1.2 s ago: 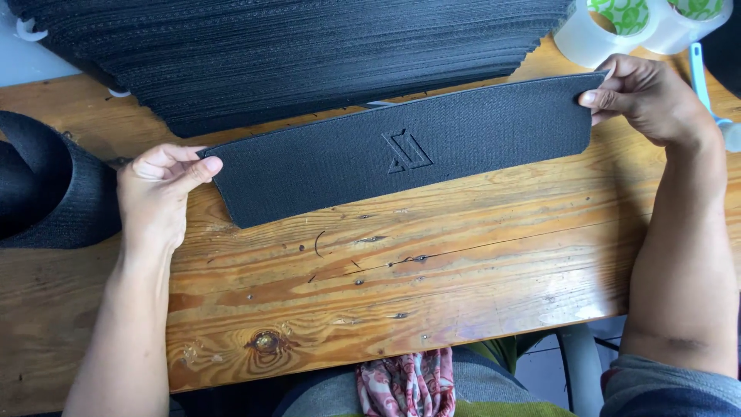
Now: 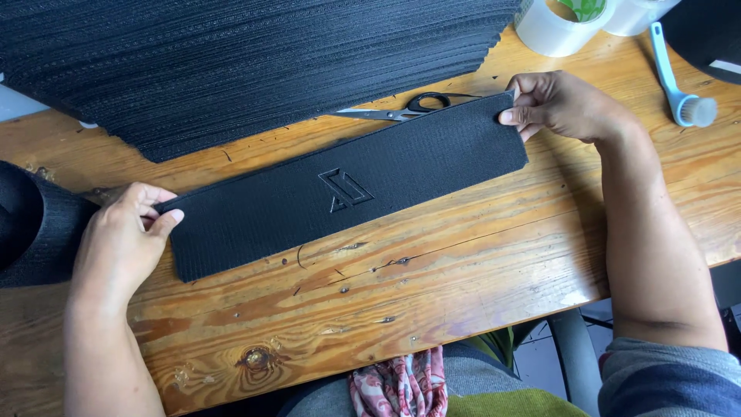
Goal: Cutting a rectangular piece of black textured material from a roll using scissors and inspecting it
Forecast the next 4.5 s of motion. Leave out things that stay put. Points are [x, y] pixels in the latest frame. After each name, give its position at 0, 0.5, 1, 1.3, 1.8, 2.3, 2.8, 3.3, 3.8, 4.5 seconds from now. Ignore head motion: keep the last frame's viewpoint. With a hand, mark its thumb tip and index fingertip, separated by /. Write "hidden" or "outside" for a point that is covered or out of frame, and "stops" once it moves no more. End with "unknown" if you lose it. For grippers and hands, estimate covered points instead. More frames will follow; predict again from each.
black textured strip with embossed logo: [347, 189] [383, 162] [395, 147] [394, 145] [395, 143] [399, 142] [406, 141] [405, 144] [346, 195] [323, 206]
left hand: [176, 219]/[170, 201] [209, 189]/[193, 173] [214, 189]/[196, 152] [213, 183]/[204, 164] [219, 186]/[210, 173] [227, 192]/[223, 165] [228, 196]/[214, 183] [226, 199]/[214, 190] [173, 248]/[164, 248] [148, 249]/[133, 248]
right hand: [503, 120]/[519, 114] [538, 95]/[551, 92] [552, 81]/[569, 72] [551, 80]/[568, 72] [554, 79]/[571, 68] [555, 72]/[577, 71] [565, 69]/[585, 68] [567, 72]/[585, 71] [517, 120]/[529, 114] [496, 144]/[506, 137]

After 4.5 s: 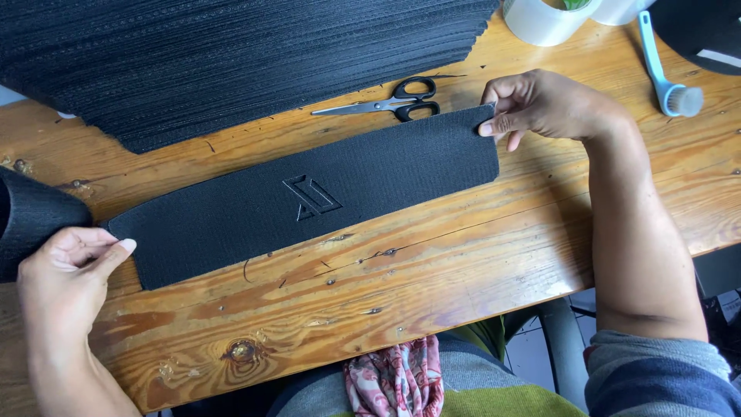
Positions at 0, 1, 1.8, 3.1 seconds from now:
black textured strip with embossed logo: [310, 197] [365, 159] [394, 128] [375, 152]
left hand: [131, 242]/[115, 240] [179, 213]/[165, 200] [208, 170]/[180, 140] [197, 201]/[182, 202]
right hand: [486, 133]/[496, 126] [537, 92]/[551, 81] [555, 72]/[580, 66] [537, 91]/[553, 81]

